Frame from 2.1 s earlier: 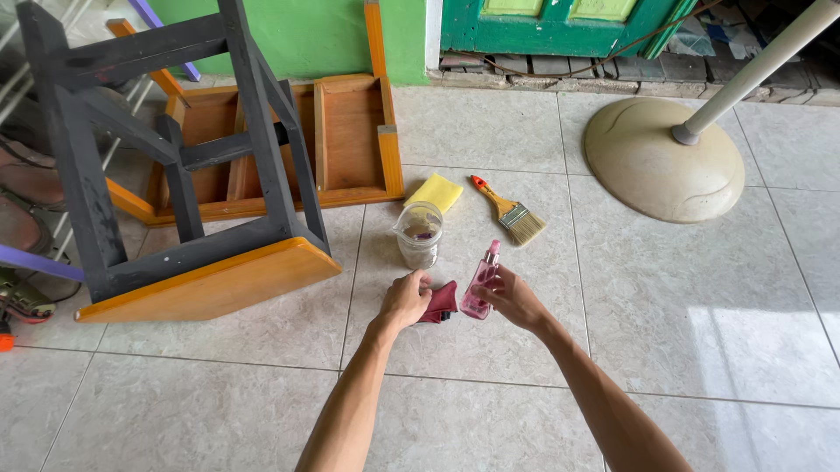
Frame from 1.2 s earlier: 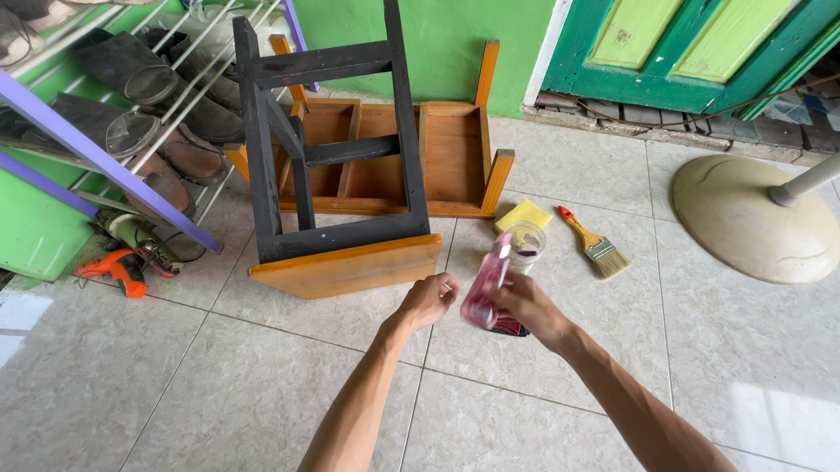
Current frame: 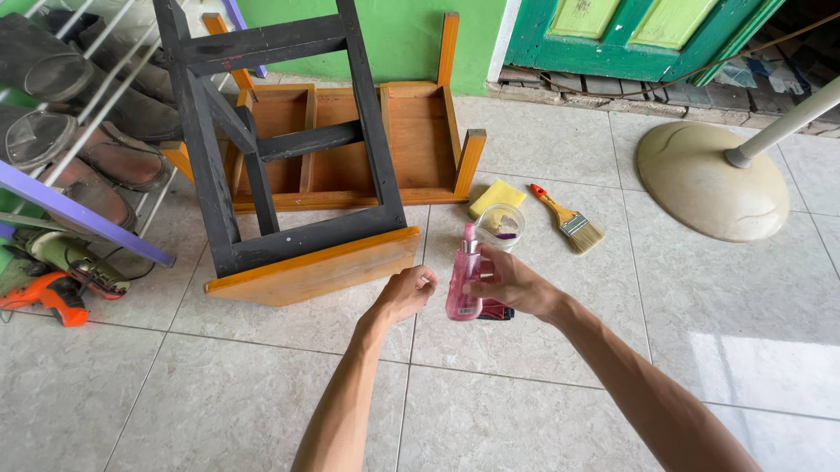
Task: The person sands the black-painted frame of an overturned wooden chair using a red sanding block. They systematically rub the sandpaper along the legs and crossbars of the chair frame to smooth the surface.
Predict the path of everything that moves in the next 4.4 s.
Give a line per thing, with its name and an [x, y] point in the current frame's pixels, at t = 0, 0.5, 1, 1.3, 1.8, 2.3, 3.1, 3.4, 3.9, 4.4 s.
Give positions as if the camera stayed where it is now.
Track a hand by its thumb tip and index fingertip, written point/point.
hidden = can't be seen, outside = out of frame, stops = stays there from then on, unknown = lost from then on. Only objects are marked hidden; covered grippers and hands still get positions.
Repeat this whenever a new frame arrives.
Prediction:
pink spray bottle: [465, 279] [495, 237] [445, 296] [451, 272] [442, 288] [460, 272] [466, 292] stops
maroon and black cloth: [496, 309] [496, 309] [496, 309] [496, 309] [496, 309] [496, 309] [502, 284] [508, 275] [467, 278] [436, 274]
left hand: [435, 285]/[434, 285] [430, 273]/[435, 274] [429, 270]/[433, 273] [433, 262]/[438, 267] [432, 251]/[440, 266] [470, 279]/[463, 264] [494, 279]/[465, 256] [486, 257]/[471, 255] [458, 278]/[461, 271] [393, 254]/[389, 248]
right hand: [466, 289]/[461, 265] [501, 228]/[488, 223] [450, 303]/[454, 257] [453, 274]/[444, 276] [440, 297]/[448, 276] [473, 284]/[481, 264] [500, 285]/[504, 284] [508, 269]/[506, 266] [479, 274]/[491, 242] [470, 264]/[464, 262]

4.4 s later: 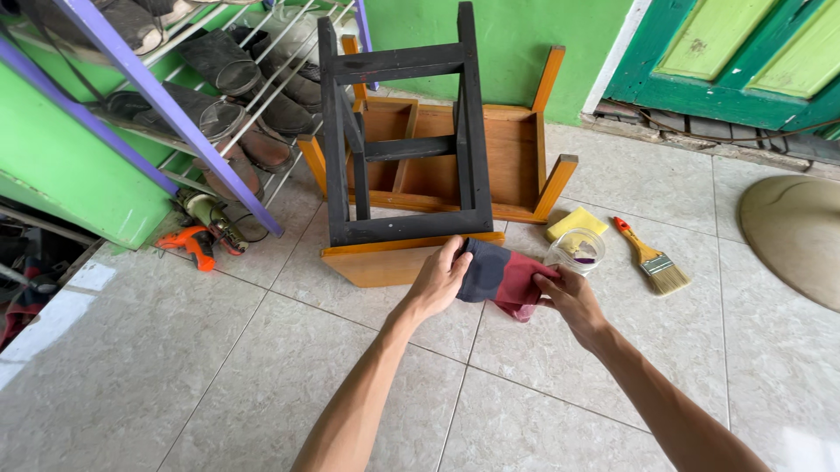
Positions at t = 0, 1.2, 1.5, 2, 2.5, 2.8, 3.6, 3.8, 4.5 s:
maroon and black cloth: [505, 279] [469, 293] [471, 295] [469, 317] [468, 302] [472, 302] [490, 302] [486, 308] [494, 305]
left hand: [470, 253]/[467, 247] [454, 267]/[452, 273] [464, 269]/[462, 269] [489, 275]/[493, 275] [479, 269]/[486, 271] [482, 264]/[486, 268] [484, 267]/[489, 266] [487, 271]/[494, 268] [493, 272]/[498, 271]
right hand: [539, 277]/[533, 275] [527, 276]/[527, 276] [530, 280]/[537, 264] [493, 293]/[501, 274] [501, 295]/[500, 282] [500, 295]/[497, 284] [508, 287]/[499, 287] [503, 287]/[493, 286] [505, 276]/[508, 272]

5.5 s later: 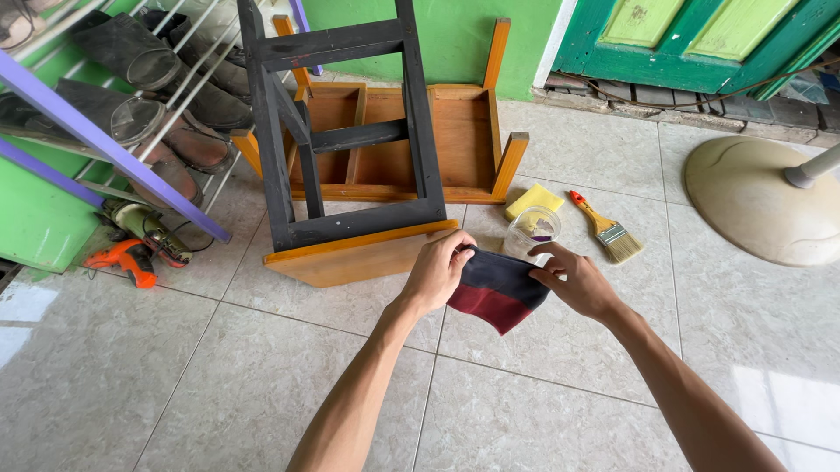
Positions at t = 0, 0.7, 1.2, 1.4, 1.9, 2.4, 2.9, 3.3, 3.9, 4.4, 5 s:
maroon and black cloth: [497, 288] [503, 283] [494, 299] [480, 289] [477, 275] [482, 284] [472, 279] [475, 271] [480, 268] [480, 268] [475, 281]
left hand: [474, 250]/[472, 247] [495, 249]/[496, 248] [475, 243]/[478, 242] [452, 240]/[455, 235] [431, 233]/[429, 229] [440, 259]/[442, 254] [458, 261]/[451, 255] [471, 257]/[472, 249] [472, 258]/[476, 251] [468, 260]/[473, 252] [453, 253]/[457, 248]
right hand: [535, 274]/[533, 257] [525, 298]/[532, 279] [504, 292]/[515, 291] [510, 287]/[522, 293] [531, 257]/[531, 259] [530, 252]/[529, 258] [485, 267]/[493, 263] [482, 265]/[487, 259] [479, 268]/[484, 262] [498, 265]/[489, 249] [496, 267]/[492, 257]

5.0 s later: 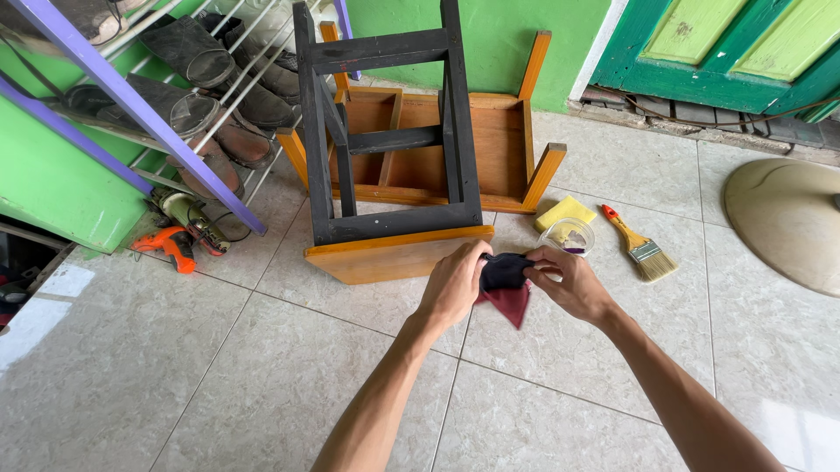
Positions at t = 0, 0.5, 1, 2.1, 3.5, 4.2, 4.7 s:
maroon and black cloth: [505, 286] [520, 288] [501, 299] [480, 300] [526, 292] [530, 290] [507, 288]
left hand: [485, 257]/[490, 252] [486, 286]/[481, 280] [498, 265]/[492, 265] [481, 252]/[481, 248] [511, 287]/[512, 266] [520, 276]/[510, 263] [499, 277]/[491, 282]
right hand: [528, 274]/[524, 263] [525, 263]/[532, 240] [500, 282]/[505, 261] [491, 299]/[488, 301] [551, 278]/[550, 280] [555, 270]/[555, 275] [524, 302]/[531, 267]

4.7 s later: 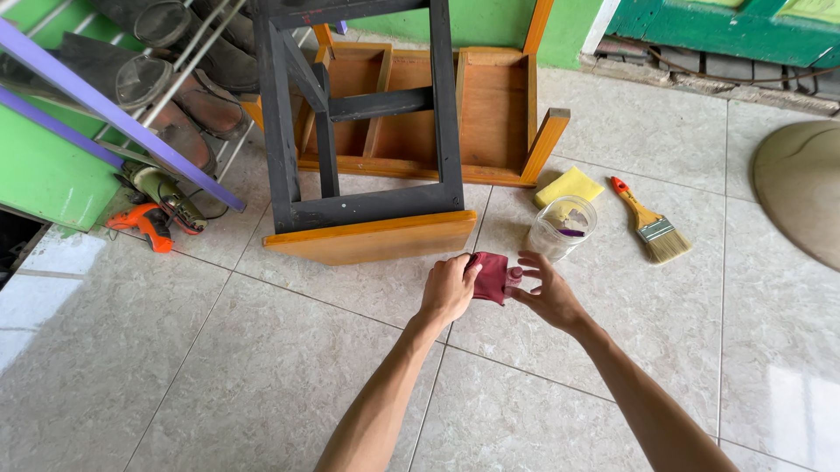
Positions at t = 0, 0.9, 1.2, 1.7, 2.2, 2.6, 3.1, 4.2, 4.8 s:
pink spray bottle: [513, 279] [565, 266] [540, 308] [530, 303] [509, 310] [497, 301] [552, 309] [588, 329] [571, 284]
maroon and black cloth: [488, 277] [505, 278] [496, 277] [462, 279] [458, 271] [459, 265] [483, 266] [527, 258] [530, 279]
left hand: [480, 265]/[472, 270] [499, 268]/[492, 269] [488, 268]/[481, 267] [451, 271]/[446, 270] [447, 260]/[448, 247] [447, 255]/[448, 242] [472, 250]/[470, 254] [516, 243]/[510, 242] [521, 264]/[520, 258]
right hand: [507, 291]/[518, 252] [574, 254]/[562, 238] [529, 275]/[521, 272] [528, 246]/[516, 256] [507, 243]/[488, 264] [513, 225]/[485, 269] [530, 242]/[535, 250] [568, 253]/[572, 261] [574, 277]/[577, 269]

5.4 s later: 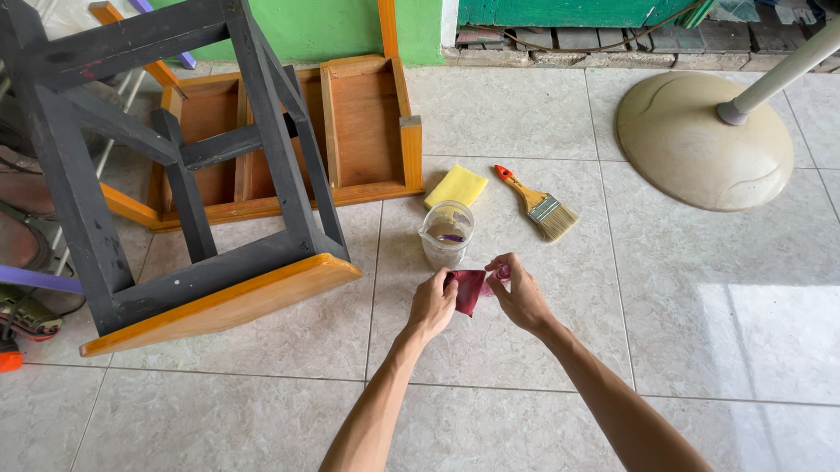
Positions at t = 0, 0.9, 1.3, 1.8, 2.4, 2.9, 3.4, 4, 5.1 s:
maroon and black cloth: [466, 290] [436, 314] [379, 322] [233, 349] [111, 387] [149, 372] [130, 377] [131, 418] [136, 359]
left hand: [455, 281]/[453, 277] [418, 301]/[422, 293] [327, 313]/[322, 301] [81, 364]/[61, 356] [72, 354]/[159, 337] [55, 372]/[132, 348] [96, 377]/[148, 355] [113, 417]/[145, 395] [148, 375]/[127, 356]
right hand: [489, 278]/[493, 268] [442, 312]/[437, 279] [380, 324]/[386, 314] [225, 365]/[240, 339] [109, 402]/[98, 396] [150, 383]/[146, 370] [134, 377]/[136, 366] [130, 406]/[132, 403] [112, 321]/[152, 314]

